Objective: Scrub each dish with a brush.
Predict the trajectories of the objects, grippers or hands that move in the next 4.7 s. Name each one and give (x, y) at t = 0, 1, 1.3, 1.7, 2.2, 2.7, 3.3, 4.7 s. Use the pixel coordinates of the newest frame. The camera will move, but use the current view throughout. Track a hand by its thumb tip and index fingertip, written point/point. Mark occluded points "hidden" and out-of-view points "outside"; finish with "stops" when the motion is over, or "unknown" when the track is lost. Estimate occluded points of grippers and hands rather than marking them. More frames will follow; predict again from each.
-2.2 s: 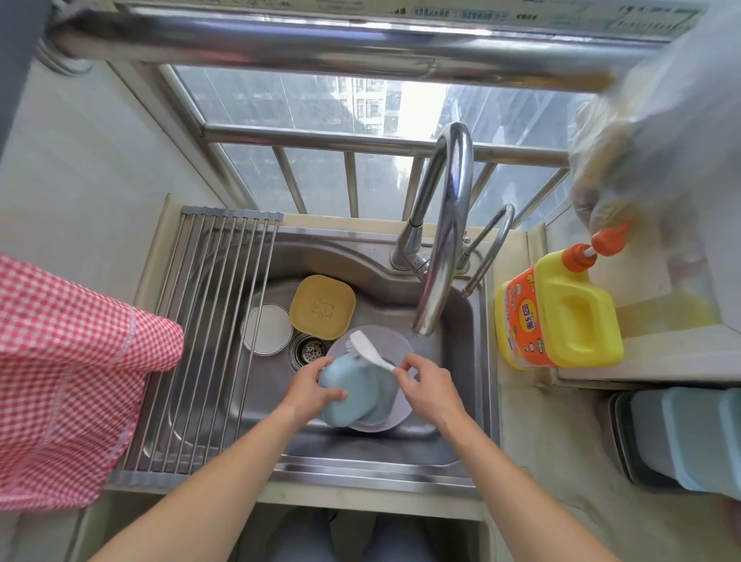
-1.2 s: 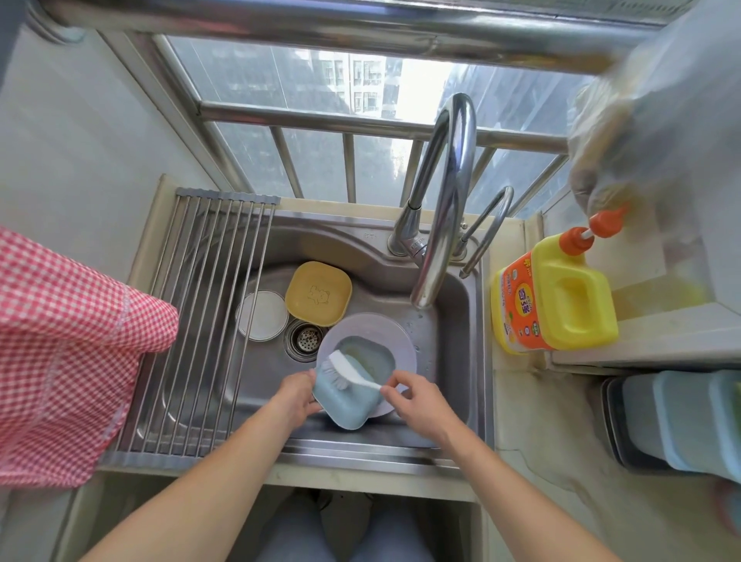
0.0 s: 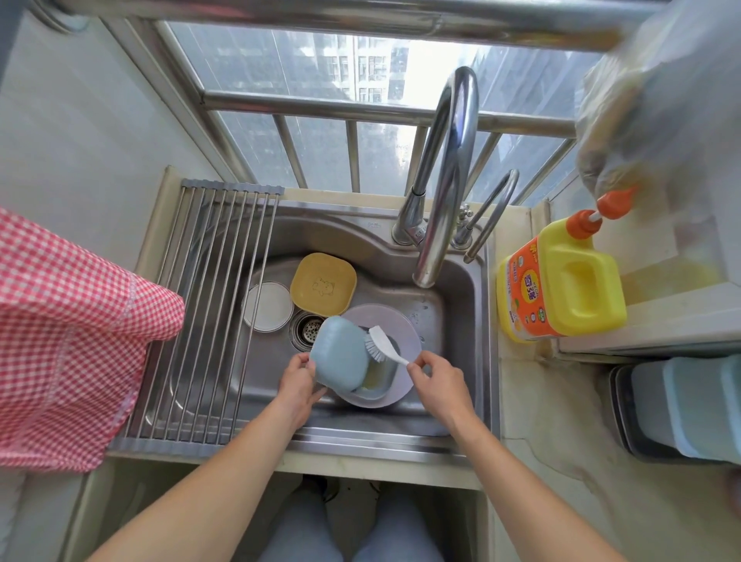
white dish brush: (389, 349) (368, 329) (362, 352) (374, 350) (377, 353) (375, 357) (369, 359) (385, 357)
light blue square dish: (340, 353) (353, 356) (344, 373) (343, 367) (345, 368) (325, 321) (323, 281) (323, 283)
gray square dish: (376, 373) (376, 373) (376, 373) (376, 373) (376, 373) (376, 373) (376, 373) (347, 310)
left hand: (314, 367)/(318, 359) (343, 386)/(339, 368) (339, 387)/(335, 379) (337, 389)/(332, 380) (338, 383)/(336, 376) (330, 342)/(326, 340) (339, 299)/(342, 302) (333, 370)/(327, 368)
right hand: (413, 363)/(417, 376) (395, 334)/(401, 348) (390, 359)/(397, 370) (398, 363)/(402, 377) (400, 367)/(406, 378) (394, 363)/(398, 370) (387, 374)/(395, 380) (403, 371)/(410, 377)

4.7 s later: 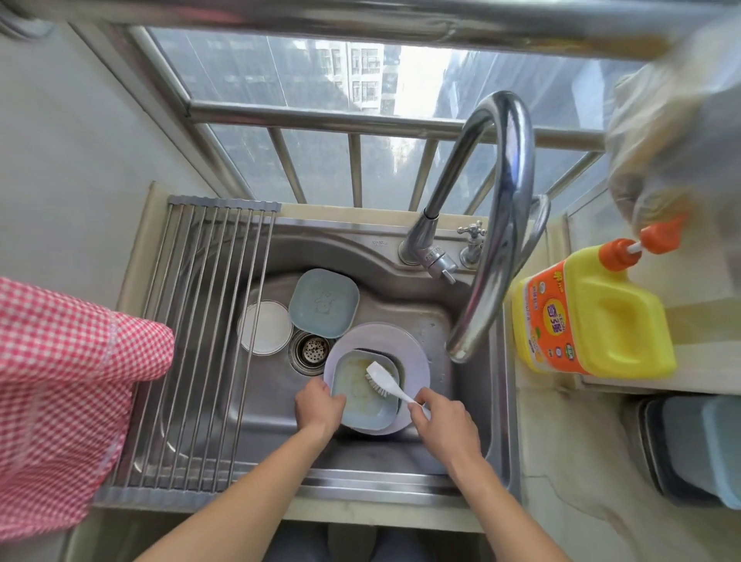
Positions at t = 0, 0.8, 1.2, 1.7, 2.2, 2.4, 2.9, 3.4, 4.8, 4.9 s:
white dish brush: (393, 386) (386, 398) (364, 418) (368, 398) (370, 413) (387, 390) (382, 395) (387, 398) (355, 402) (354, 402)
gray square dish: (366, 390) (371, 411) (373, 406) (372, 397) (367, 396) (368, 397) (368, 400) (369, 400) (363, 391) (362, 386)
left hand: (338, 400)/(331, 399) (325, 402)/(340, 404) (332, 402)/(341, 401) (329, 409)/(346, 400) (330, 404)/(339, 391) (327, 407)/(339, 392) (333, 406)/(337, 390) (331, 405)/(336, 389) (335, 385)/(337, 377) (331, 389)/(332, 378)
right hand: (413, 402)/(420, 408) (409, 407)/(405, 408) (396, 419)/(404, 430) (387, 410)/(395, 418) (397, 420)/(407, 423) (406, 408)/(415, 415) (402, 412)/(412, 417) (408, 413)/(418, 419) (381, 407)/(393, 417) (382, 409)/(392, 422)

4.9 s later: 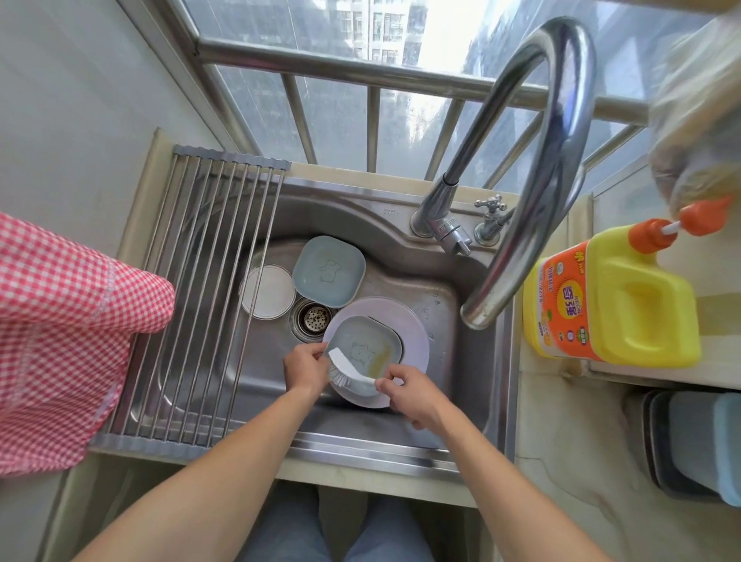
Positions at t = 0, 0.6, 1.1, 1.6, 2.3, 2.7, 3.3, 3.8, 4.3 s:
white dish brush: (353, 372) (391, 352) (372, 385) (355, 370) (375, 376) (376, 385) (388, 353) (393, 351) (375, 337)
gray square dish: (364, 355) (358, 354) (365, 361) (362, 353) (364, 356) (365, 359) (364, 359) (363, 359) (347, 360)
left hand: (331, 358)/(333, 347) (316, 358)/(330, 357) (328, 363)/(341, 349) (327, 365)/(339, 356) (323, 366)/(335, 354) (327, 364)/(335, 354) (321, 369)/(330, 348) (341, 386)/(351, 387) (334, 373)/(336, 377)
right hand: (381, 381)/(390, 394) (410, 366)/(418, 369) (400, 390)/(413, 397) (378, 385)/(389, 392) (400, 382)/(409, 382) (405, 385)/(417, 395) (411, 366)/(420, 371) (417, 367)/(423, 380) (410, 361)/(414, 377)

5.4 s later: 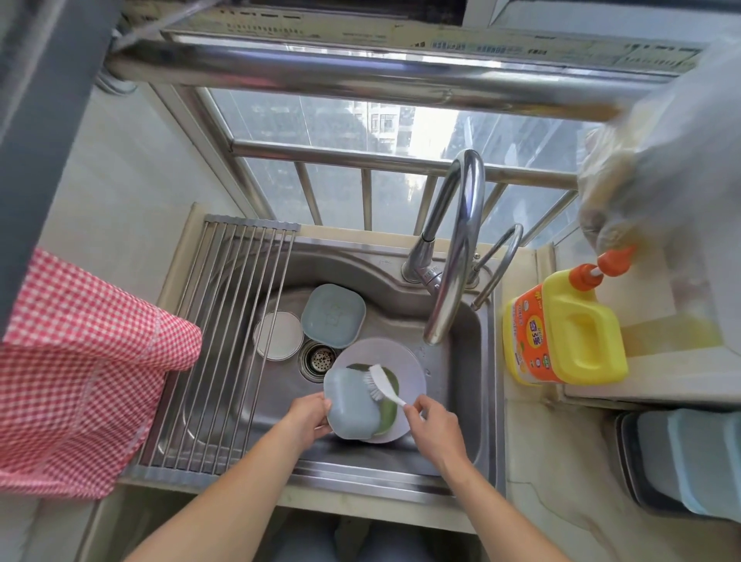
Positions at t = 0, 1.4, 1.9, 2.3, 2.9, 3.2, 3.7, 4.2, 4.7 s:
white dish brush: (386, 388) (360, 385) (366, 381) (359, 380) (383, 381) (385, 378) (382, 369) (359, 362) (379, 352)
gray square dish: (351, 403) (341, 377) (335, 379) (318, 371) (354, 399) (348, 393) (355, 396) (360, 388) (355, 387)
left hand: (329, 409)/(338, 396) (319, 384)/(328, 384) (318, 384)/(328, 384) (317, 385)/(314, 374) (339, 395)/(342, 389) (323, 394)/(332, 398) (348, 401)/(335, 388) (350, 403)/(344, 379) (348, 410)/(342, 391)
right hand: (407, 404)/(414, 419) (392, 401)/(413, 432) (393, 398)/(410, 430) (388, 401)/(411, 435) (405, 402)/(412, 436) (406, 391)/(411, 410) (403, 384)/(413, 412) (385, 373)/(403, 394) (400, 369)/(409, 394)

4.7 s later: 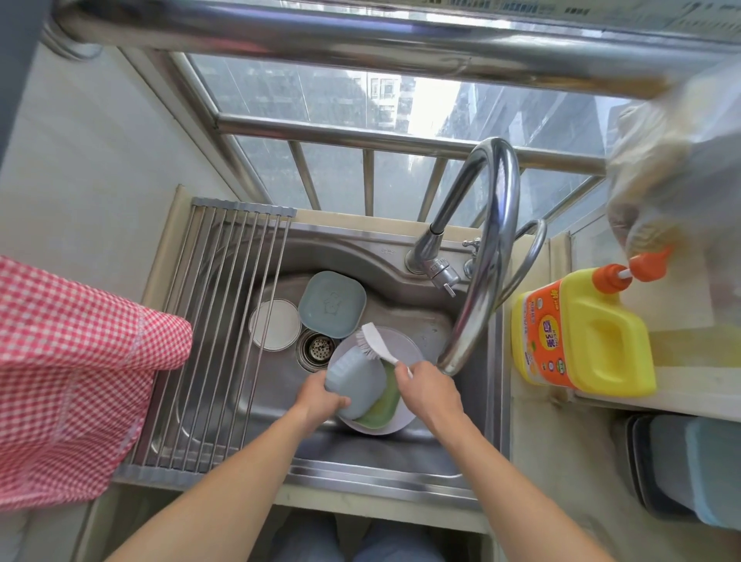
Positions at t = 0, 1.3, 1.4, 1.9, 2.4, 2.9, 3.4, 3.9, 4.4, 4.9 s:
white dish brush: (381, 348) (392, 371) (374, 365) (380, 365) (389, 379) (363, 381) (365, 367) (375, 380) stops
gray square dish: (355, 381) (352, 384) (350, 385) (351, 384) (343, 387) (325, 364) (325, 361) (326, 308) (332, 302) (333, 303)
green square dish: (382, 404) (382, 404) (382, 404) (382, 404) (382, 404) (382, 404) (382, 404) (382, 404) (382, 404) (364, 388)
left hand: (348, 406)/(341, 386) (351, 419)/(336, 403) (350, 418)/(335, 403) (349, 420)/(332, 405) (335, 391)/(333, 384) (315, 364)/(316, 370) (296, 356)/(309, 362) (333, 330)/(340, 323) (336, 330)/(334, 322) (332, 377)/(332, 369)
right hand: (403, 366)/(412, 392) (413, 388)/(412, 416) (404, 385)/(415, 413) (405, 385)/(409, 415) (408, 398)/(412, 428) (400, 400)/(422, 431) (399, 388)/(422, 415) (400, 394)/(410, 421) stops

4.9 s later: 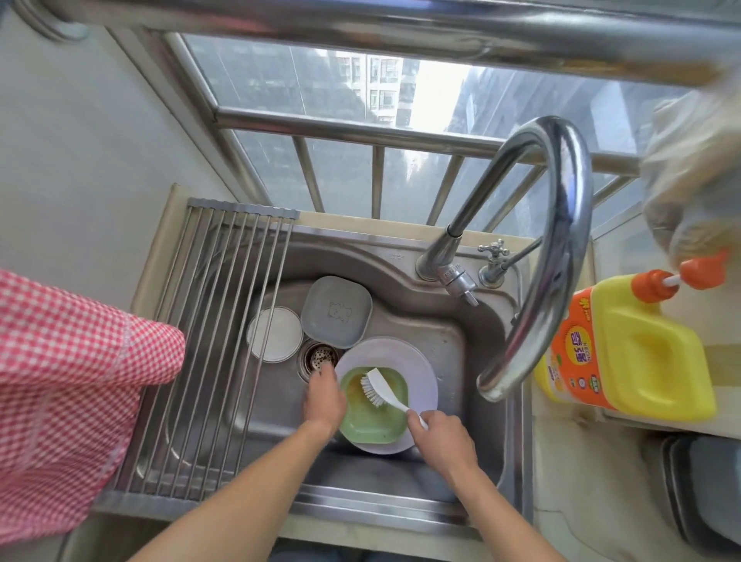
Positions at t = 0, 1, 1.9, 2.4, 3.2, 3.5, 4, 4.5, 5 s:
white dish brush: (387, 394) (399, 418) (383, 406) (371, 423) (373, 430) (366, 433) (373, 425) (378, 414) (390, 402)
green square dish: (373, 406) (378, 419) (381, 426) (373, 423) (371, 434) (370, 432) (369, 427) stops
left hand: (336, 392)/(335, 383) (342, 417)/(348, 404) (331, 431)/(343, 420) (328, 433)/(337, 425) (332, 425)/(339, 415) (335, 425)/(337, 413) stops
right hand: (413, 410)/(425, 440) (424, 432)/(423, 433) (402, 423)/(405, 429) (397, 432)/(401, 438) (400, 439)/(403, 443) (392, 440)/(392, 443) (397, 438)/(399, 441) (401, 430)/(402, 434) (409, 420)/(412, 425)

